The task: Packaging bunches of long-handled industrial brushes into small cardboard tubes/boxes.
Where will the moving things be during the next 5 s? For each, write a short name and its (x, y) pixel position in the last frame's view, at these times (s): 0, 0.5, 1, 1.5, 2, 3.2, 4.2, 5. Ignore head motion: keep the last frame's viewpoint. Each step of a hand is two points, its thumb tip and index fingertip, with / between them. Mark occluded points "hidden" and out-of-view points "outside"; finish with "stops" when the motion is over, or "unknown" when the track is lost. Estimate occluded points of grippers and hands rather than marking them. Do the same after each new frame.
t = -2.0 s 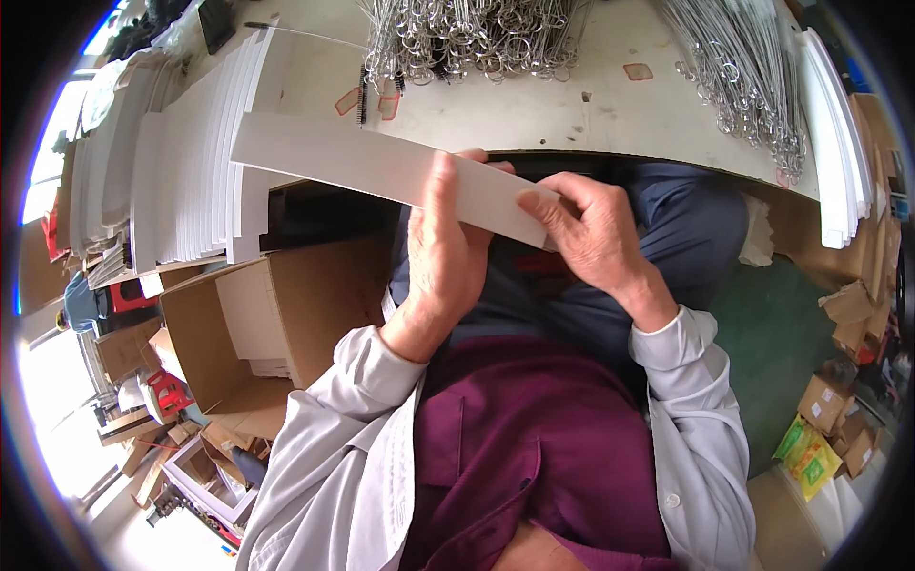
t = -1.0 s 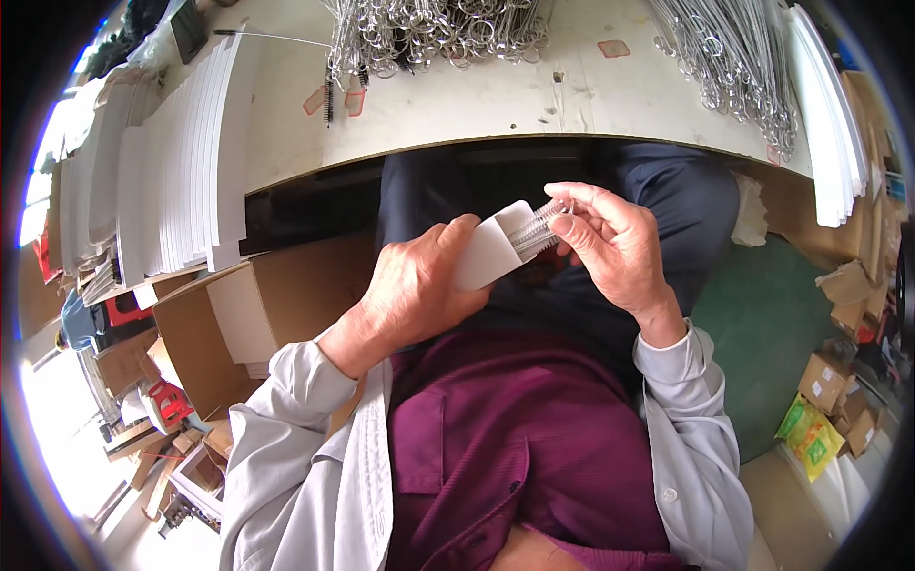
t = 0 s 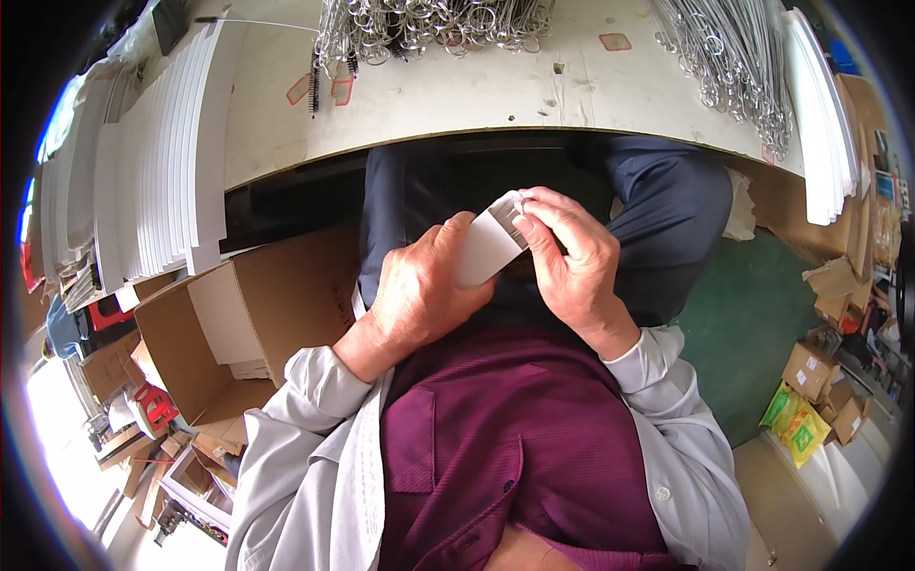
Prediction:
left hand: (484, 276)/(471, 218) (489, 278)/(475, 220) (492, 281)/(475, 221) (489, 282)/(474, 226) (492, 274)/(476, 210) (509, 271)/(506, 207) (505, 255)/(491, 207) (504, 262)/(487, 209)
right hand: (521, 216)/(528, 204) (536, 203)/(538, 194) (530, 218)/(530, 209) (523, 225)/(529, 217) (524, 230)/(525, 215) (527, 235)/(522, 208) (511, 217)/(513, 220) (512, 224)/(509, 226)

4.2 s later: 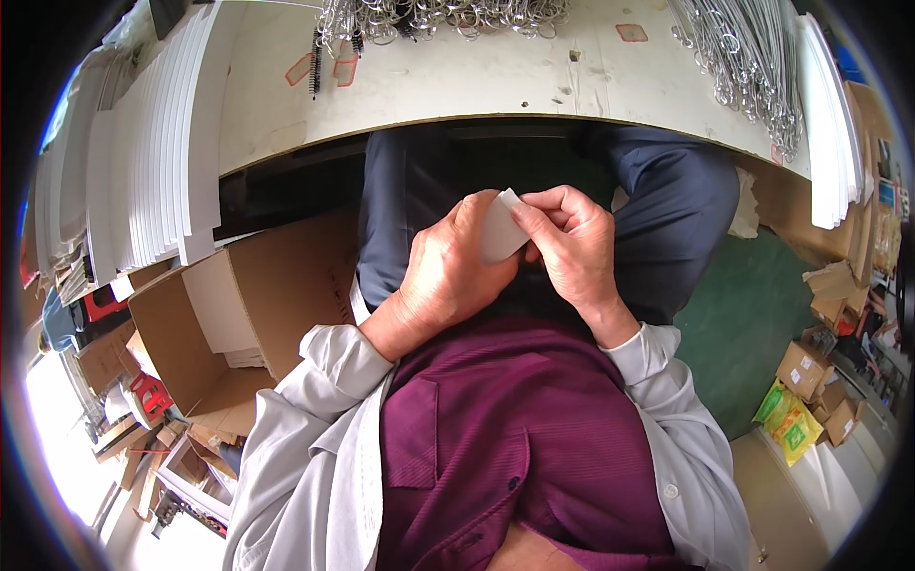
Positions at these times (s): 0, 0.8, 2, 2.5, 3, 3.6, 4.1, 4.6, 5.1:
long white cardboard box: (499, 231) (491, 234) (296, 255) (83, 214) (95, 183) hidden hidden hidden hidden
left hand: (509, 245)/(496, 194) (507, 252)/(491, 197) (338, 277)/(325, 250) (117, 219)/(106, 218) (104, 199)/(98, 209) (212, 128)/(203, 112) (330, 87)/(320, 64) (331, 93)/(318, 69) (338, 89)/(329, 66)
right hand: (516, 206)/(519, 208) (517, 212)/(514, 214) (528, 119)/(524, 90) (528, 74)/(526, 68) (538, 79)/(536, 73) (514, 89)/(518, 83) (796, 171)/(824, 164) (805, 184)/(832, 175) (822, 197)/(845, 187)

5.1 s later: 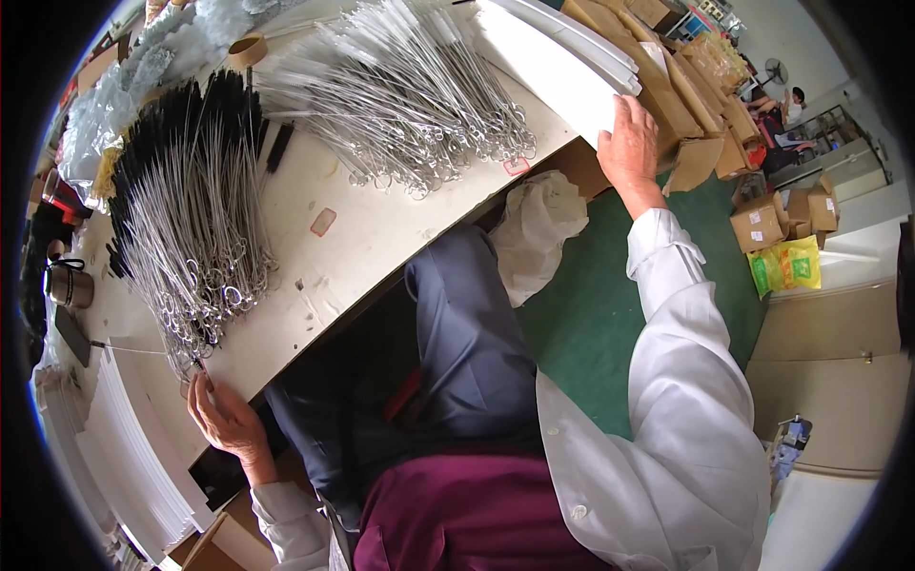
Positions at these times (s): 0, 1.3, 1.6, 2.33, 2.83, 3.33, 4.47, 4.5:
long white cardboard box: (555, 69) (278, 402) (278, 409) (278, 418) (276, 416) (277, 413) (269, 339) (269, 339)
left hand: (214, 385)/(199, 374) (329, 384)/(294, 333) (329, 383)/(293, 336) (334, 390)/(303, 345) (331, 387)/(307, 342) (339, 382)/(305, 338) (293, 353)/(252, 312) (292, 352)/(252, 312)
right hand: (608, 128)/(617, 95) (378, 337)/(348, 301) (362, 352)/(350, 315) (348, 344)/(356, 343) (365, 348)/(362, 311) (362, 360)/(319, 319) (347, 294)/(304, 268) (346, 292)/(304, 267)

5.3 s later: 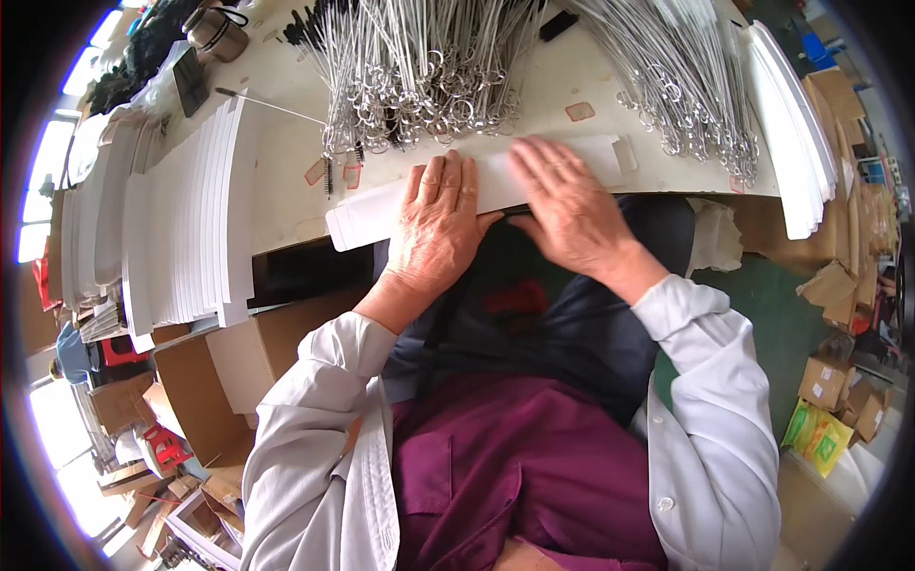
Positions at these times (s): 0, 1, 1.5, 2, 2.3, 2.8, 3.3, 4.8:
long white cardboard box: (483, 183) (483, 226) (464, 248) (471, 272) (475, 280) (482, 289) (479, 295) (474, 295)
left hand: (487, 215)/(467, 158) (380, 270)/(382, 216) (461, 288)/(442, 250) (474, 305)/(459, 253) (485, 304)/(472, 246) (494, 303)/(480, 272) (498, 305)/(470, 252) (487, 310)/(468, 278)
right hand: (516, 213)/(511, 154) (593, 209)/(581, 174) (538, 249)/(548, 208) (499, 266)/(489, 270) (490, 280)/(489, 287) (491, 288)/(499, 254) (485, 284)/(481, 274) (474, 307)/(475, 271)

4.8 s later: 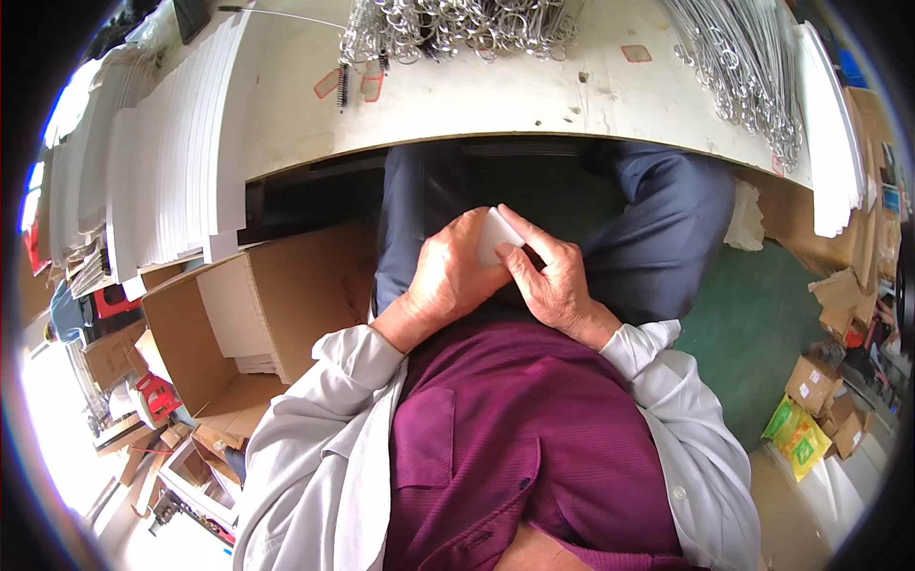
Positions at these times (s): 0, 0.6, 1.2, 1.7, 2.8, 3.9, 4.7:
long white cardboard box: (495, 237) (338, 228) (290, 162) stops
left hand: (511, 254)/(493, 217) (372, 201)/(325, 172) (321, 38)/(289, 58) (351, 2)/(353, 17) (363, 16)/(359, 26) (335, 26)/(354, 30) (349, 22)/(371, 22)
right hand: (499, 249)/(503, 209) (551, 143)/(552, 129) (557, 120)/(556, 113) (553, 123)/(554, 116) (553, 124)/(555, 119) (487, 88)/(483, 60) (361, 57)/(389, 48)

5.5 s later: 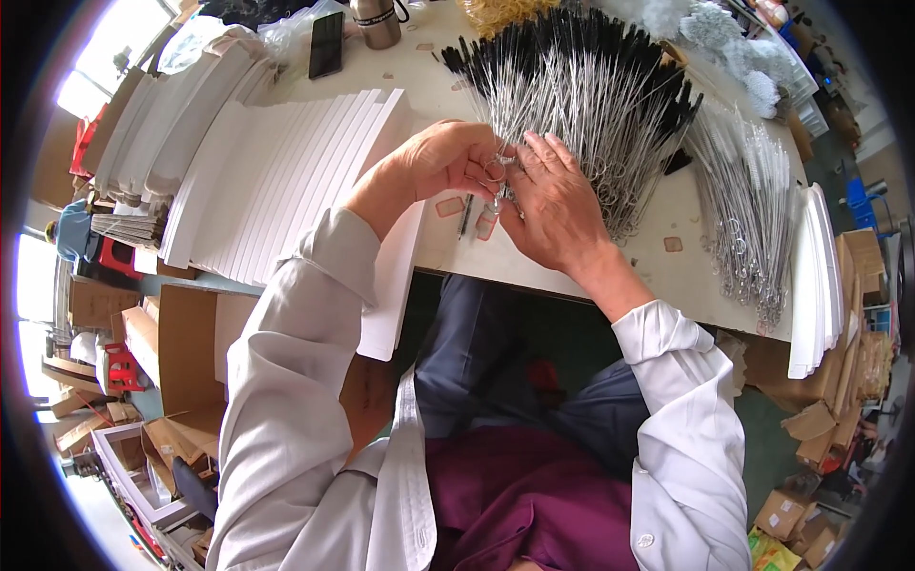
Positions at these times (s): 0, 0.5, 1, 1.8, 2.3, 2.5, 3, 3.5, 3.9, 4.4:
bunch of long black-tipped wire brushes: (497, 107) (498, 108) (473, 138) (577, 204) (670, 263) (687, 267) (703, 283) (716, 298) (718, 276) (721, 281)
left hand: (497, 144)/(503, 155) (489, 135)/(480, 166) (440, 195)/(429, 236) (511, 320)/(494, 353) (577, 337)/(590, 345) (581, 331)/(595, 336) (566, 299)/(572, 293) (587, 323)/(580, 323) (597, 317)/(595, 329) (612, 339)/(608, 353)
right hand: (505, 199)/(515, 162) (497, 184)/(518, 135) (495, 184)/(517, 134) (577, 215)/(514, 197) (680, 237)/(634, 241) (703, 246)/(651, 246) (652, 267)/(633, 291) (661, 296)/(653, 296) (687, 286)/(671, 270) (716, 286)/(694, 262)

